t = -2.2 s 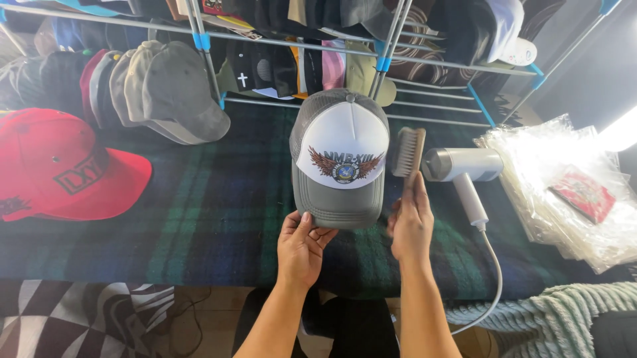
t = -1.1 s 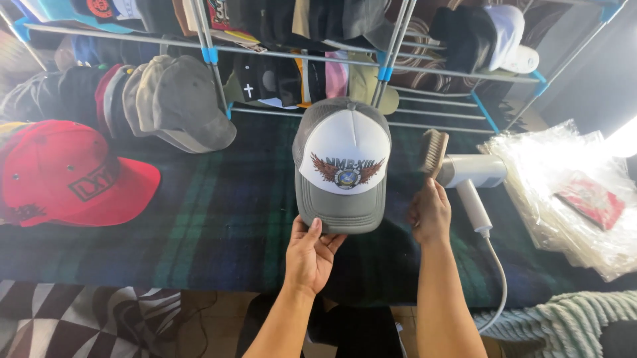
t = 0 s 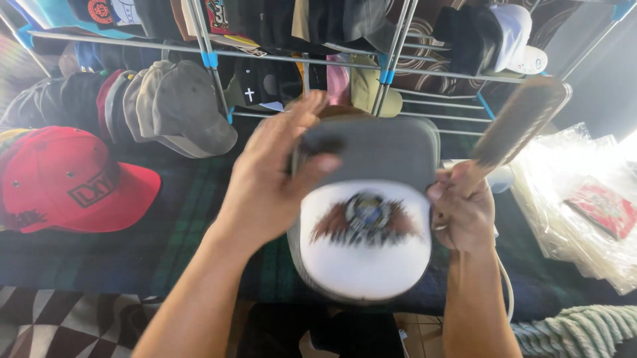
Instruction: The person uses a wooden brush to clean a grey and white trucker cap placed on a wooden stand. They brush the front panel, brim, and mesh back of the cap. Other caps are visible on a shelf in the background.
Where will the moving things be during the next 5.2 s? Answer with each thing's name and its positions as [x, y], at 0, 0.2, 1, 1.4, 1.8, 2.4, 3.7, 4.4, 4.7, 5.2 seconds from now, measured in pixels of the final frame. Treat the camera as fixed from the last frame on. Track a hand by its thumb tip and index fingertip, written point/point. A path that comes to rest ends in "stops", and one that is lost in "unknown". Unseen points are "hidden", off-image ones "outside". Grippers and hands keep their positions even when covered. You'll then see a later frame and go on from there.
grey and white trucker cap: [364, 207] [360, 159] [346, 147] [342, 144] stops
wooden brush: [508, 137] [475, 109] [398, 123] [414, 144] [408, 149] [412, 148] [343, 149] [342, 130] [304, 155] [274, 172]
left hand: [335, 162]/[318, 99] [295, 154]/[282, 118] [297, 137]/[305, 127] [316, 171]/[287, 142] [326, 177]/[292, 145] [327, 181]/[292, 147] [284, 189]/[285, 173] [241, 185]/[274, 172] [229, 188]/[264, 174] [226, 190]/[258, 176]
right hand: [434, 189]/[448, 184] [423, 151]/[434, 144] [379, 138]/[380, 141] [383, 164]/[397, 176] [370, 169]/[391, 176] [383, 163]/[393, 178] [355, 180]/[367, 171] [351, 161]/[363, 152] [325, 181]/[332, 169] [296, 189]/[295, 181]

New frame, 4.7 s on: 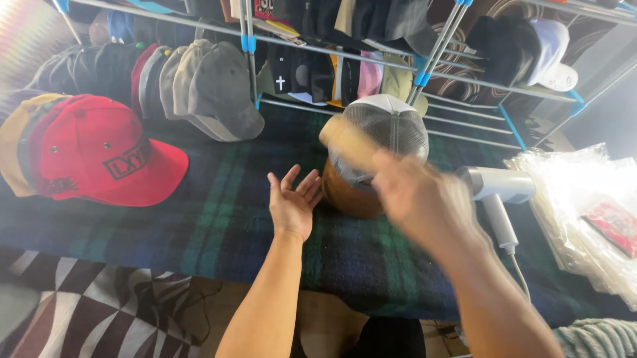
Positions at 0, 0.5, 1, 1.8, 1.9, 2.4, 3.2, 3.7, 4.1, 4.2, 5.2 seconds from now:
wooden brush: [358, 149] [319, 163] [322, 114] [413, 138] [396, 165] [397, 186] [400, 160] [425, 122] [460, 142] [435, 133] [443, 192]
left hand: [266, 175]/[297, 165] [263, 176]/[291, 166] [266, 176]/[289, 166] [283, 173]/[294, 161] [307, 173]/[305, 159] [347, 175]/[334, 148] [346, 177]/[331, 151] stops
right hand: [378, 176]/[383, 165] [340, 182]/[338, 175] [334, 130]/[337, 130] [426, 168]/[434, 140] [418, 197]/[415, 169] [403, 215]/[416, 188] [409, 196]/[419, 170] [438, 143]/[441, 130] [463, 165]/[464, 152] [443, 166]/[445, 148] [437, 215]/[445, 204]

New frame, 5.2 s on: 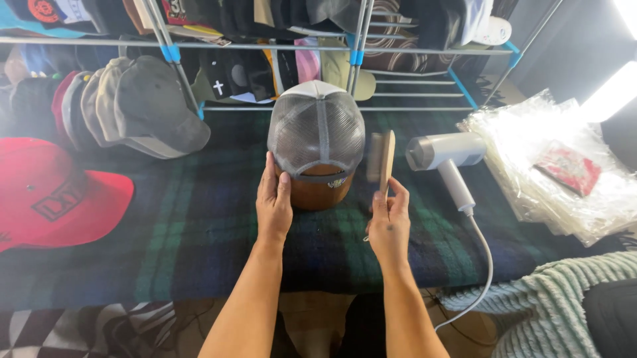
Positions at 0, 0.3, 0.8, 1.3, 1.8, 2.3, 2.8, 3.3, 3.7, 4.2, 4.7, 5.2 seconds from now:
wooden brush: [383, 169] [375, 114] [379, 126] [379, 121] [376, 160] [381, 149] [344, 176] [360, 100] [347, 93] [375, 130] [378, 161] [351, 144]
right hand: [381, 194]/[388, 181] [389, 138]/[388, 120] [391, 140]/[384, 126] [384, 145]/[387, 130] [380, 179]/[383, 166] [377, 186]/[389, 163] [343, 214]/[350, 190] [378, 131]/[370, 114] [365, 120]/[364, 101] [380, 145]/[382, 132] [378, 190]/[388, 170] [360, 182]/[363, 158]

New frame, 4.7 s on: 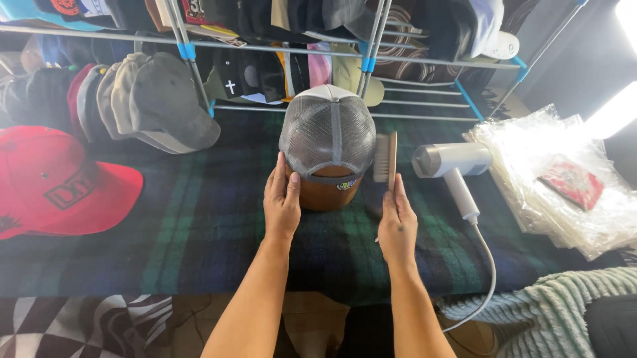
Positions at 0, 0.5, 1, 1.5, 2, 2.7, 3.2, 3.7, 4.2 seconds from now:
wooden brush: [389, 167] [365, 149] [330, 173] [337, 161] [305, 195] [280, 178] [290, 137] [280, 197] [286, 108]
left hand: [295, 175]/[278, 154] [296, 175]/[280, 155] [297, 177]/[282, 156] [296, 176]/[282, 157] [238, 174]/[278, 156] [292, 197]/[269, 176] [300, 174]/[290, 151] [282, 206]/[268, 194] [282, 122]/[276, 111]
right hand: [388, 196]/[398, 176] [372, 186]/[376, 163] [355, 192]/[363, 184] [369, 181]/[373, 167] [329, 213]/[328, 205] [307, 239]/[303, 200] [383, 147]/[380, 133] [381, 151]/[378, 137] [379, 151]/[377, 138]

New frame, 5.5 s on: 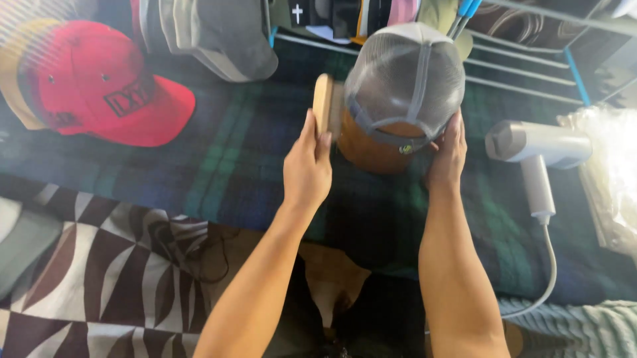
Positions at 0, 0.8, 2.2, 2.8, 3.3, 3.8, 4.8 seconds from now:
wooden brush: [325, 117] [395, 40] [322, 132] [316, 123] [355, 118] [332, 134] [386, 151]
left hand: [327, 136]/[309, 111] [382, 59]/[375, 28] [323, 143]/[312, 124] [314, 135]/[304, 118] [358, 147]/[344, 119] [335, 152]/[320, 134] [406, 182]/[374, 156]
right hand: [460, 119]/[459, 103] [460, 115]/[461, 101] [462, 109]/[454, 98] [471, 120]/[460, 104] [456, 121]/[441, 115] [456, 121]/[440, 115] [389, 209]/[384, 190]

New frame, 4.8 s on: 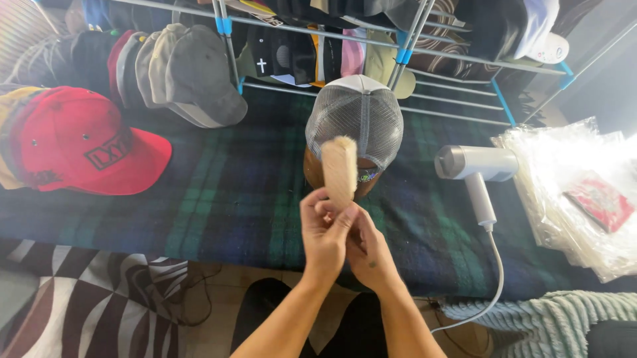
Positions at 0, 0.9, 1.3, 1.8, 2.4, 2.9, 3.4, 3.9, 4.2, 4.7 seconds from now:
wooden brush: [340, 184] [381, 111] [414, 147] [358, 184] [386, 183] [377, 186] [372, 165] [381, 172] [381, 155] [381, 146]
left hand: [359, 209]/[331, 190] [331, 180]/[315, 151] [328, 179]/[314, 150] [315, 180]/[314, 148] stops
right hand: [349, 233]/[342, 217] [397, 142]/[401, 113] [418, 174]/[425, 155] [377, 194]/[385, 194] [402, 197]/[407, 187] [391, 198]/[399, 189] [385, 183]/[393, 165] [390, 187]/[400, 174] [391, 184]/[402, 163] [385, 184]/[389, 160]

